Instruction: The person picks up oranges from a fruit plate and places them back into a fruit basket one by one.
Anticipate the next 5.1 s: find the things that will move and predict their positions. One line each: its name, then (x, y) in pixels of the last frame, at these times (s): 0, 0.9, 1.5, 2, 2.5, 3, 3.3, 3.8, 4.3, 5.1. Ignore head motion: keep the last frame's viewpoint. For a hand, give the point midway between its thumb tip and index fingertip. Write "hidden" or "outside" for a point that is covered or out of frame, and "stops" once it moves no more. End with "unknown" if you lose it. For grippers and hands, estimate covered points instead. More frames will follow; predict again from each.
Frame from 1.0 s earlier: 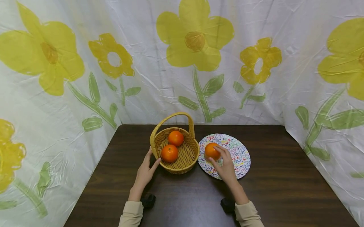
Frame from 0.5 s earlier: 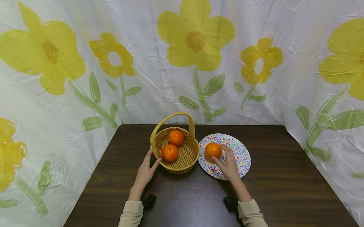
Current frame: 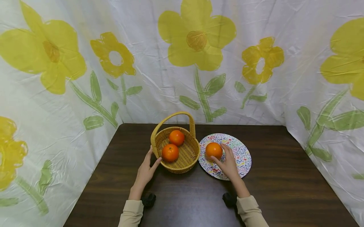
orange: (214, 151) (213, 151) (213, 150) (213, 150) (212, 148) (210, 145) (209, 144) (206, 142) (203, 141) (198, 142)
right hand: (214, 150) (210, 146) (208, 146) (208, 146) (207, 144) (205, 142) (203, 140) (200, 139) (197, 138) (191, 139)

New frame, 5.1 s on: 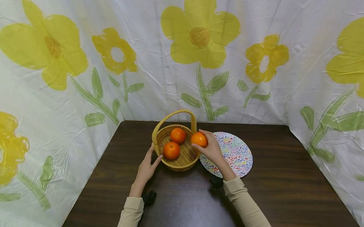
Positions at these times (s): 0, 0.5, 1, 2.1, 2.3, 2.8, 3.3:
orange: (199, 141) (195, 141) (192, 143) (187, 148) stops
right hand: (193, 137) (189, 139) (185, 140) (181, 146) stops

